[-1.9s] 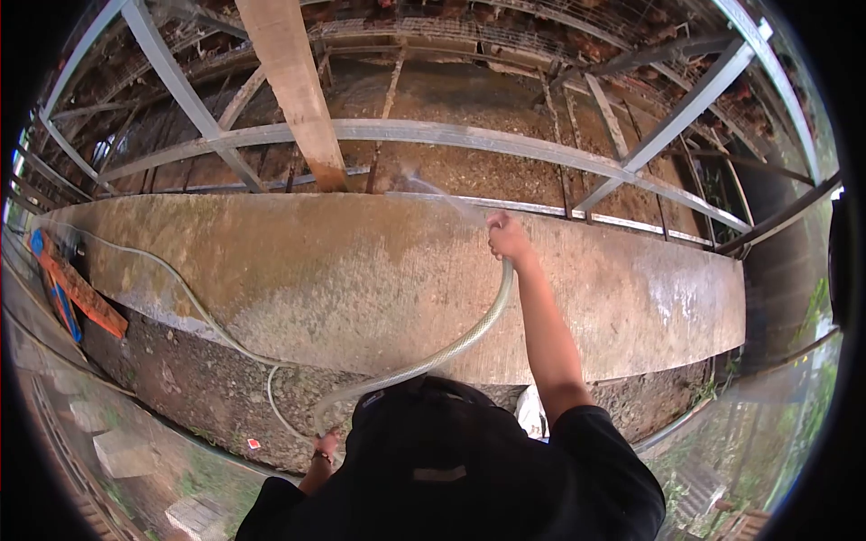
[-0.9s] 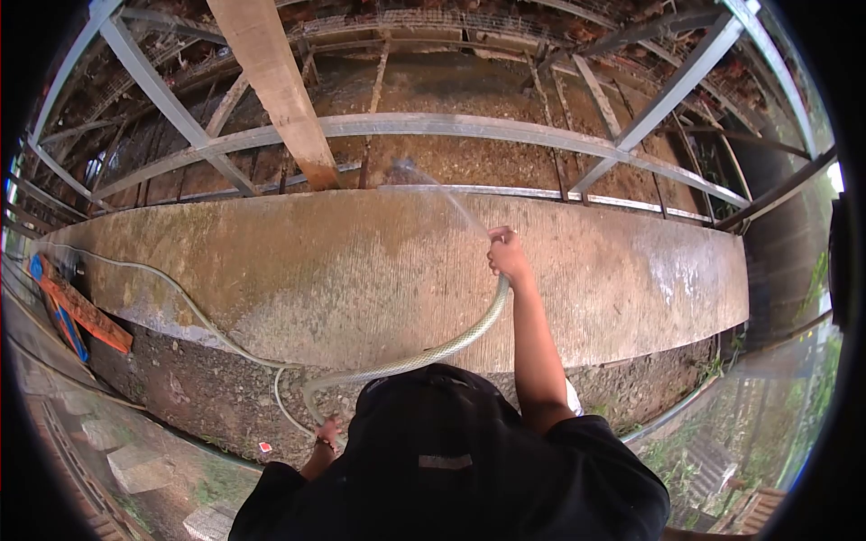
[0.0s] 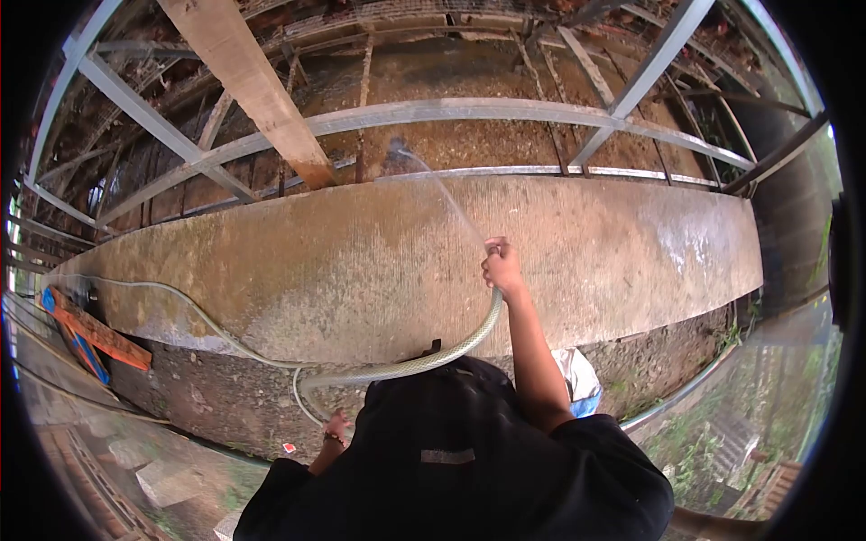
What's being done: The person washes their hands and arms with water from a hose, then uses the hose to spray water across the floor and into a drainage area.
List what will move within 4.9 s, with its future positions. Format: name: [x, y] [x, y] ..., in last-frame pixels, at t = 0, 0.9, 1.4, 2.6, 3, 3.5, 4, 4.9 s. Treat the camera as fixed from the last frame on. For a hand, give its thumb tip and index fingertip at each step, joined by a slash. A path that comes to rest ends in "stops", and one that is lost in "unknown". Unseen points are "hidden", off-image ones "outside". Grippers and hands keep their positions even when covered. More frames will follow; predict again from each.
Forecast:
translucent green water hose: [428, 362] [417, 374] [417, 373] [406, 375] [409, 377] [411, 376] [413, 351] [417, 319]
left hand: [345, 409]/[336, 414] [338, 403]/[341, 407] [337, 403]/[341, 405] [338, 402]/[344, 406] [337, 403]/[340, 408] [338, 401]/[346, 407] [342, 399]/[343, 399] [343, 391]/[345, 386]
right hand: [490, 248]/[487, 244] [492, 254]/[488, 250] [488, 260]/[484, 256] [460, 262]/[463, 255] [461, 268]/[466, 259] [459, 265]/[464, 256] [460, 237]/[461, 236] [454, 198]/[457, 197]

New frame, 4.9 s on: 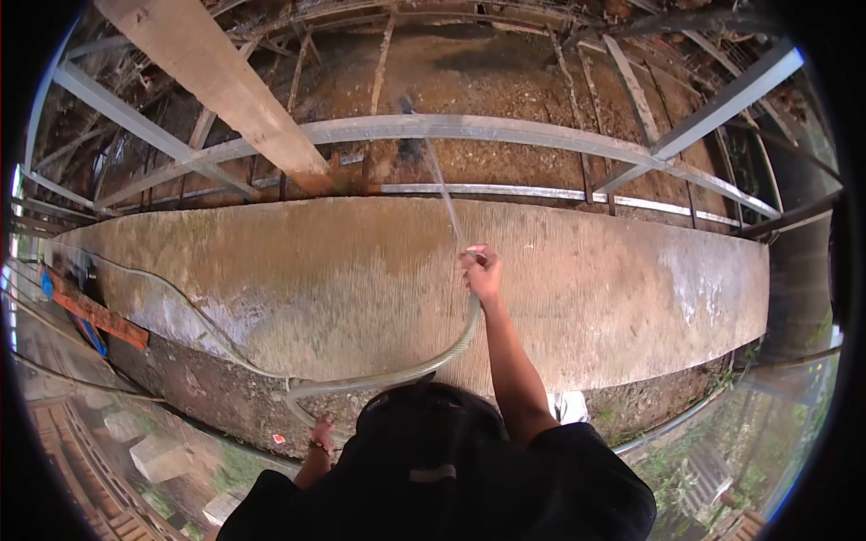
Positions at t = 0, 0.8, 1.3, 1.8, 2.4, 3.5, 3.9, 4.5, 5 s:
translucent green water hose: [410, 373] [442, 360] [448, 350] [448, 357] [445, 356] stops
left hand: [332, 424]/[335, 413] [347, 410]/[343, 413] [350, 416]/[347, 422] [346, 421]/[344, 424] stops
right hand: [464, 255]/[468, 252] [514, 224]/[511, 226] [521, 217]/[517, 218] [521, 221]/[515, 221] [513, 224]/[509, 224] [504, 217]/[502, 219] [508, 217]/[504, 217] [501, 225]/[497, 225] [496, 220]/[493, 220]

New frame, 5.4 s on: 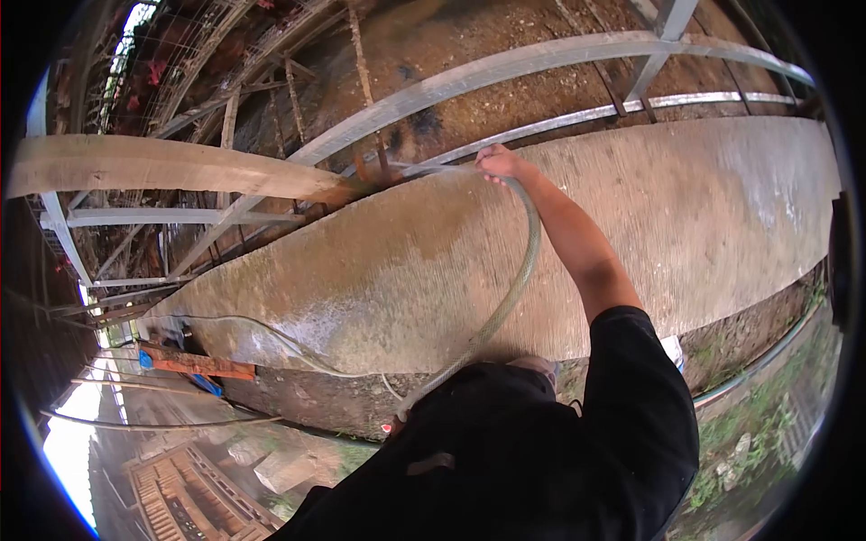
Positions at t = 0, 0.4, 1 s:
translucent green water hose: [487, 330] [493, 330] [508, 330]
right hand: [478, 167]/[478, 168] [475, 166]/[475, 169] [500, 160]/[500, 169]

